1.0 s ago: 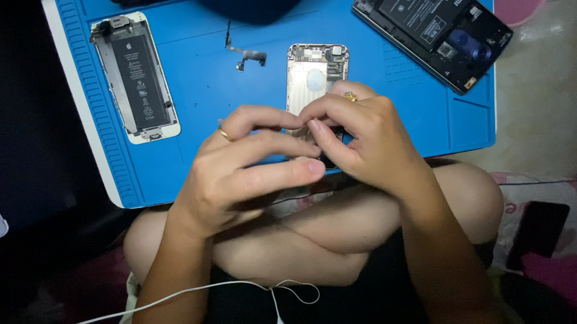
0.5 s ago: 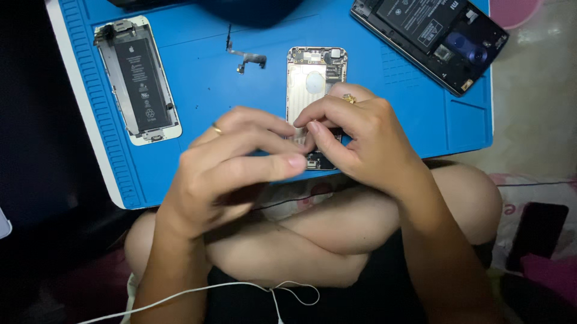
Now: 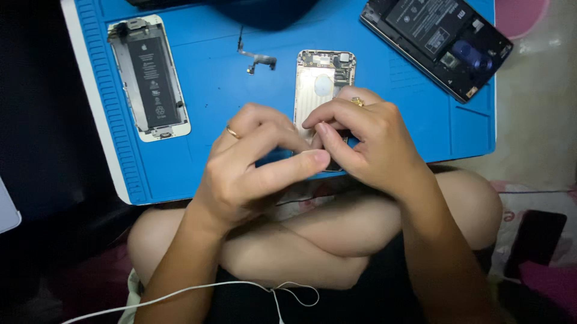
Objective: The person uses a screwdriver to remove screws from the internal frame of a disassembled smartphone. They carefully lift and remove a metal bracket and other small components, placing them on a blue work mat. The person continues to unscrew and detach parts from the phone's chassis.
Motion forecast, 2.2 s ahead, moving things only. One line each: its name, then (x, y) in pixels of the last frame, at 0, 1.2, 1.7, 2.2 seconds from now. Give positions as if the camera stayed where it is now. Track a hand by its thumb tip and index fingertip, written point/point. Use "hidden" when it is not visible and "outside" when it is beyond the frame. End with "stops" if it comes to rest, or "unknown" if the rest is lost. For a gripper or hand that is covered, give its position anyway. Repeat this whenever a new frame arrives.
open silver phone chassis: (324, 110) (324, 110) (330, 111) (343, 103)
gold precision screwdriver: hidden (155, 89) (118, 85) (129, 81)
left hand: (314, 158)/(325, 151) (162, 90)/(81, 53) (113, 83)/(21, 56) (124, 77)/(36, 50)
right hand: (321, 121)/(309, 131) (352, 91)/(342, 90) (304, 147)/(333, 84) (356, 145)/(336, 78)

